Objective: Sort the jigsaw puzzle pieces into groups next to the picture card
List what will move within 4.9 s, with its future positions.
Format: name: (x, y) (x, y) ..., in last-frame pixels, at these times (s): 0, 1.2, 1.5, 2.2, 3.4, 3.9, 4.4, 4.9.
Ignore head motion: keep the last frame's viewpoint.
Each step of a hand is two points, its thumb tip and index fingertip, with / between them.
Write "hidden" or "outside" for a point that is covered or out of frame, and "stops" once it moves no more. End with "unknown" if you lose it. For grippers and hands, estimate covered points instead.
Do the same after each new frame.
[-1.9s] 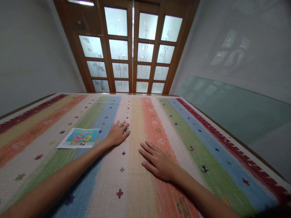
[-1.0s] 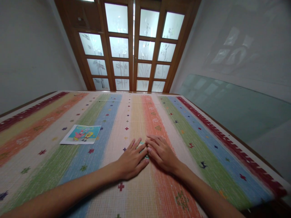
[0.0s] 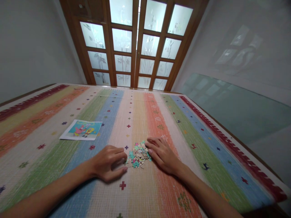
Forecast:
turquoise jigsaw piece: hidden hidden hidden hidden hidden hidden (128, 156) (116, 141)
left hand: (127, 167)/(125, 166) (115, 135)/(113, 138) (129, 158)/(132, 154) (132, 160)/(131, 161) (111, 135)/(113, 132) (129, 156)/(133, 152) (128, 157)/(127, 158) (115, 142)/(115, 141)

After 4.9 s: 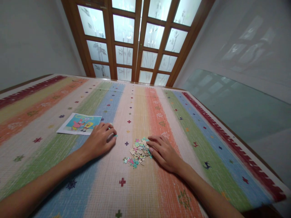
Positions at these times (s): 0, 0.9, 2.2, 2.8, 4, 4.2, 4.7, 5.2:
turquoise jigsaw piece: (115, 137) (109, 126) stops
left hand: (115, 137)/(115, 137) (130, 157)/(136, 155) (103, 125)/(102, 126) (105, 129)/(103, 132) (129, 157)/(139, 153) (129, 156)/(138, 153) stops

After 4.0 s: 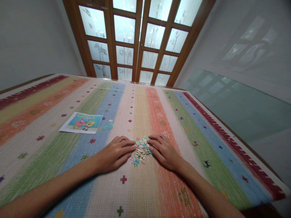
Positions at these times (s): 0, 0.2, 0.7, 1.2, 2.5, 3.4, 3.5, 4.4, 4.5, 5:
light turquoise jigsaw piece: hidden hidden hidden (135, 145) (107, 125) (110, 132) (110, 132) hidden hidden hidden
green and yellow jigsaw piece: hidden hidden hidden hidden hidden hidden hidden (129, 140) (125, 134) (116, 121)
left hand: (130, 155)/(140, 151) (130, 154)/(139, 151) (129, 154)/(138, 152) (128, 154)/(137, 151) (107, 126)/(106, 125) (130, 162)/(139, 149) (131, 161)/(139, 149) (125, 145)/(130, 145) (122, 138)/(124, 137) (114, 128)/(115, 124)

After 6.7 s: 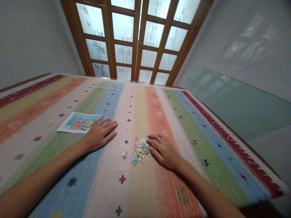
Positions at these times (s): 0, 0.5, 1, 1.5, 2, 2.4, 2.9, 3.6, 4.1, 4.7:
left hand: (115, 132)/(118, 126) (113, 130)/(116, 125) (109, 126)/(110, 123) (111, 127)/(111, 125) (105, 127)/(102, 128) (108, 129)/(107, 130) (111, 129)/(111, 128) (111, 130)/(111, 133) stops

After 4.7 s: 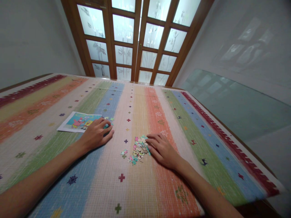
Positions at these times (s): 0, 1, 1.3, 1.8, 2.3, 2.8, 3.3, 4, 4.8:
left hand: (113, 130)/(112, 133) (111, 129)/(112, 121) (113, 129)/(112, 116) (109, 127)/(105, 132) (108, 129)/(104, 130) (109, 131)/(107, 128) (109, 129)/(108, 128) (120, 149)/(121, 149) (131, 162)/(134, 160)

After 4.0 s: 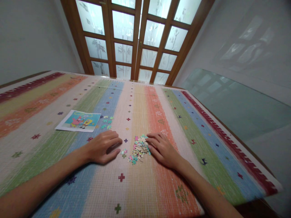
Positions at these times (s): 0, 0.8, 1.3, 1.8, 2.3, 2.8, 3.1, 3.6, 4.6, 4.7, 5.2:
teal jigsaw piece: hidden hidden hidden hidden hidden (134, 160) (134, 161) (135, 161) (107, 130) (106, 131) (103, 132)
left hand: (119, 149)/(120, 148) (130, 162)/(134, 160) (132, 162)/(133, 162) (133, 162)/(135, 160) (134, 163)/(134, 164) (134, 164)/(133, 165) (133, 163)/(136, 162) (134, 163)/(138, 160) (105, 129)/(103, 134) (104, 130)/(102, 134) (101, 132)/(99, 134)
right hand: (149, 146)/(144, 143) (152, 144)/(145, 143) (154, 144)/(147, 145) (149, 154)/(153, 154) (142, 161)/(145, 159) (145, 156)/(144, 156) (145, 153)/(144, 153) (148, 152)/(147, 157) (141, 149)/(133, 148) stops

